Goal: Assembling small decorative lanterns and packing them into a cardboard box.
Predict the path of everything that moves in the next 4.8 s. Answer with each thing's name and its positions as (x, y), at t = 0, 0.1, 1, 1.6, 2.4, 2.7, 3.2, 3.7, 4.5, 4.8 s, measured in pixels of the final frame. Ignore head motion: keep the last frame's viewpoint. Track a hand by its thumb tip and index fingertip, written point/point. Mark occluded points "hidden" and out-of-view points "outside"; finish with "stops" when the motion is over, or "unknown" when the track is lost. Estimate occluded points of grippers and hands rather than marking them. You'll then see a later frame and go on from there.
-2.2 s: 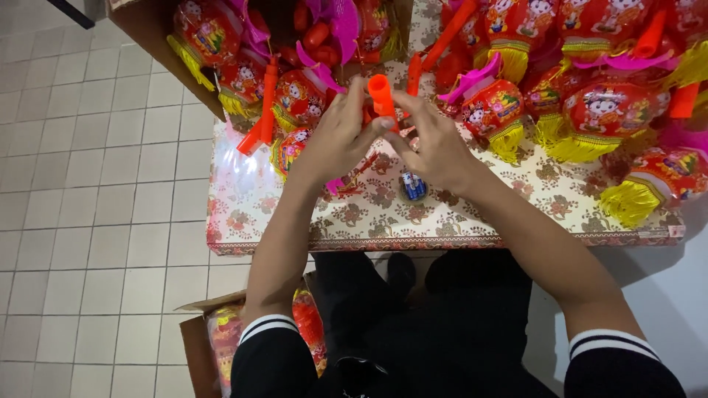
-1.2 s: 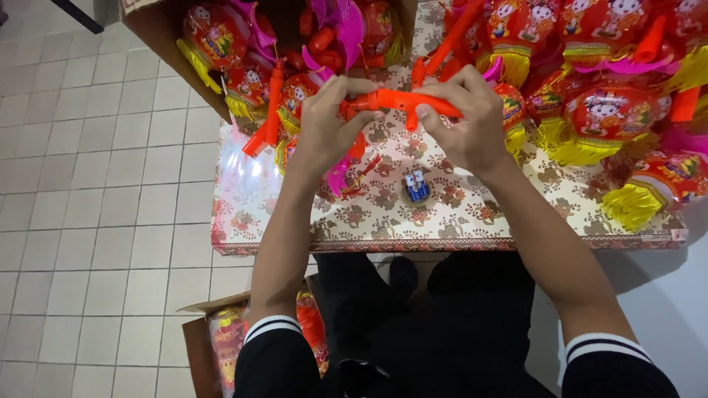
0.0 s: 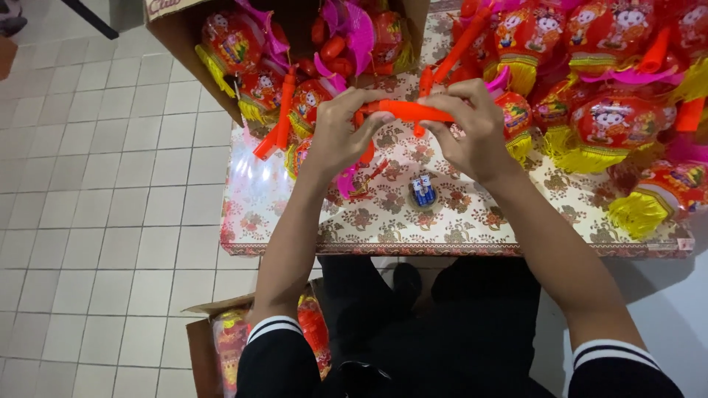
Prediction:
red lantern with pink roof and yellow fringe: (306, 158) (306, 158) (306, 158) (306, 158) (306, 158) (306, 158) (349, 151) (398, 130) (390, 111) (397, 125)
orange-red handle tube: (412, 112) (409, 110) (417, 114) (416, 97) (405, 118) (407, 118) (428, 86) (455, 71) (432, 65) (419, 77)
left hand: (394, 115)/(391, 99) (396, 118)/(392, 95) (397, 120)/(400, 100) (383, 102)/(382, 83) (386, 118)/(390, 98) (398, 125)/(396, 105) (366, 103)/(360, 70) (402, 157)/(384, 63) (365, 134)/(337, 74) (344, 103)/(374, 84)
right hand: (420, 116)/(423, 98) (421, 113)/(423, 99) (452, 97)/(437, 86) (428, 103)/(437, 81) (425, 121)/(427, 143) (404, 129)/(400, 106) (434, 97)/(425, 104) (462, 84)/(434, 80) (436, 92)/(447, 75) (407, 119)/(408, 105)

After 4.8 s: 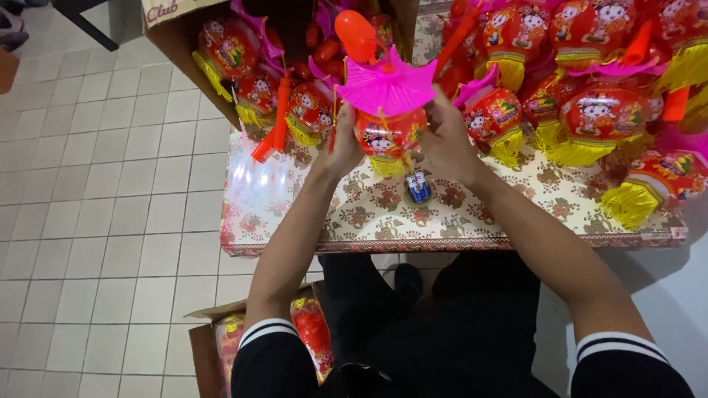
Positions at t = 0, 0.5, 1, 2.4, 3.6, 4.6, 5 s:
red lantern with pink roof and yellow fringe: (389, 122) (403, 105) (417, 106) (399, 100) (405, 108) (394, 106) (421, 113)
orange-red handle tube: (412, 76) (393, 95) (377, 112) (372, 134) (369, 137) (373, 141) (375, 142)
left hand: (340, 104)/(369, 85) (372, 109)/(374, 79) (410, 120)/(394, 71) (359, 98)/(370, 112) (380, 104)/(391, 95) (354, 96)/(362, 112) (380, 107)/(388, 128)
right hand: (400, 117)/(401, 104) (440, 105)/(422, 73) (442, 116)/(431, 83) (432, 122)/(422, 79) (425, 123)/(419, 90) (401, 144)/(407, 79) (442, 97)/(413, 94)

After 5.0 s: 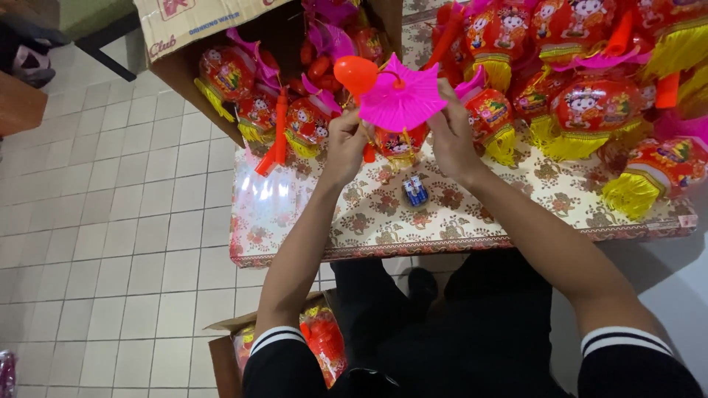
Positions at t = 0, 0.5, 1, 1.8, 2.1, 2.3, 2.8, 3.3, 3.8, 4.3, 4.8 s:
red lantern with pink roof and yellow fringe: (399, 119) (402, 109) (396, 109) (359, 91) (347, 86) (350, 87) (345, 86) (356, 89) (363, 92) (353, 93) (347, 88)
orange-red handle tube: (368, 149) hidden hidden (343, 139) (333, 137) (336, 138) (333, 137) (340, 140) (343, 142) (335, 141) (334, 138)
left hand: (371, 115)/(380, 135) (384, 117)/(387, 118) (385, 131)/(387, 124) (334, 102)/(352, 94) (310, 122)/(316, 97) (329, 95)/(340, 92) (312, 93)/(326, 80) (334, 98)/(338, 84) (335, 106)/(333, 90) (315, 120)/(319, 106) (317, 97)/(316, 80)
right hand: (425, 102)/(398, 101) (410, 104)/(405, 96) (405, 115)/(415, 94) (389, 125)/(401, 96) (386, 135)/(391, 123) (392, 138)/(386, 128) (382, 159)/(392, 156) (400, 121)/(398, 110) (400, 118)/(388, 101) (401, 125)/(397, 116) (402, 121)/(396, 112)

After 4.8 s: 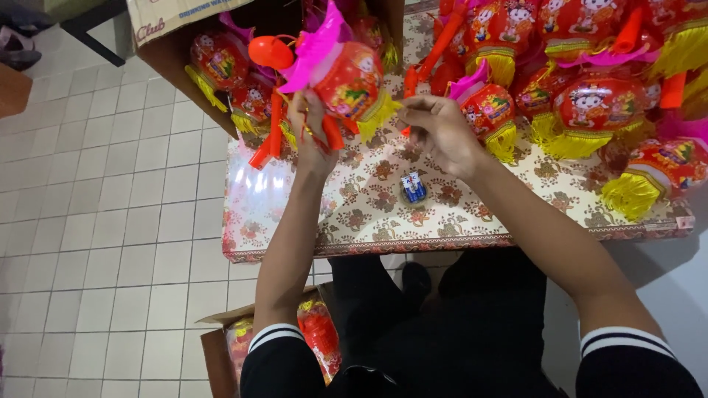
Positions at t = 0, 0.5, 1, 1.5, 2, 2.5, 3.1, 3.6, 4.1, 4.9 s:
red lantern with pink roof and yellow fringe: (347, 80) (350, 78) (386, 97) (459, 82) outside outside outside (674, 25) stops
orange-red handle tube: (332, 132) (332, 132) (365, 109) (409, 78) (670, 55) (692, 86) (688, 83) (656, 115) stops
red lantern with pink roof and yellow fringe: (308, 113) (308, 113) (308, 113) (308, 113) (308, 113) (308, 113) (308, 113) (308, 113) (308, 113) (281, 121)
orange-red handle tube: hidden hidden hidden hidden (384, 132) (384, 132) (384, 132) (384, 132) (362, 138) (331, 146)
left hand: (315, 89)/(315, 70) (324, 89)/(318, 73) (369, 114)/(367, 97) (416, 89)/(410, 64) (665, 86)/(693, 27) outside (697, 123)/(687, 86) (689, 115)/(658, 101) (355, 103)/(347, 121) (288, 129)/(258, 105)
right hand: (403, 115)/(397, 105) (397, 119)/(393, 107) (383, 136)/(403, 73) (476, 113)/(522, 51) outside outside outside outside (389, 119)/(397, 111) (335, 136)/(341, 126)

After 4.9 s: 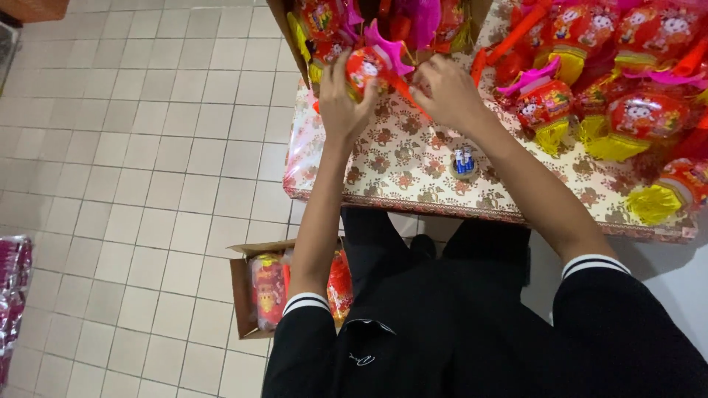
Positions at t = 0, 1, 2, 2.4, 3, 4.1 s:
red lantern with pink roof and yellow fringe: (368, 69) (364, 107) stops
orange-red handle tube: (414, 99) (459, 97) (474, 80) (480, 74) (480, 73) (476, 78)
left hand: (374, 77)/(350, 49) (328, 119)/(312, 92) (452, 96)/(450, 84) (462, 90)/(461, 74) (461, 88)/(461, 73) (462, 87)/(462, 79)
right hand: (412, 92)/(418, 84) (447, 111)/(457, 97) (465, 90)/(468, 74) (480, 80)/(484, 68) (476, 83)/(481, 70) (464, 92)/(471, 78)

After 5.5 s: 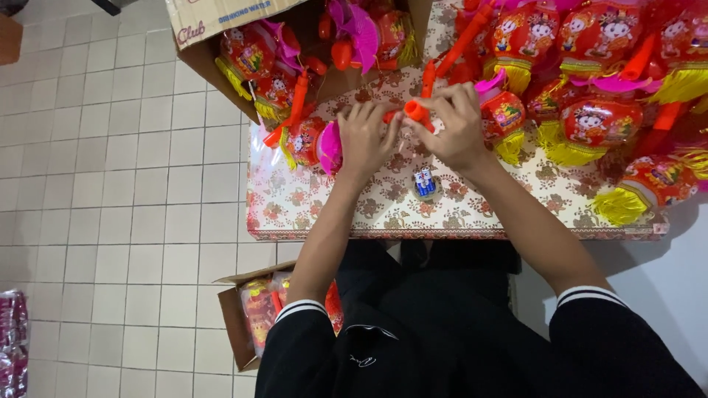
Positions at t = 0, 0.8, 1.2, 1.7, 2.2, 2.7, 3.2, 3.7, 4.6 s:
orange-red handle tube: (418, 113) (369, 110) (389, 111) (403, 119) (406, 121) (408, 119) (438, 97) (405, 114) (409, 121)
blue and white batteries: (424, 182) (424, 185) (419, 169) (427, 111) (440, 110) (419, 112) (441, 86) hidden hidden
left hand: (401, 113)/(396, 110) (374, 120)/(378, 95) (396, 121)/(397, 93) (408, 127)/(405, 99) (407, 128)/(408, 102) (407, 124)/(391, 88) (388, 124)/(387, 123) (395, 121)/(394, 107) (401, 126)/(397, 115)
right hand: (408, 118)/(419, 102) (410, 188)/(412, 152) (412, 172)/(418, 165) (424, 112)/(432, 103) (436, 105)/(448, 94) (410, 125)/(412, 94) (431, 98)/(428, 89) (408, 118)/(401, 98) (405, 122)/(404, 114)

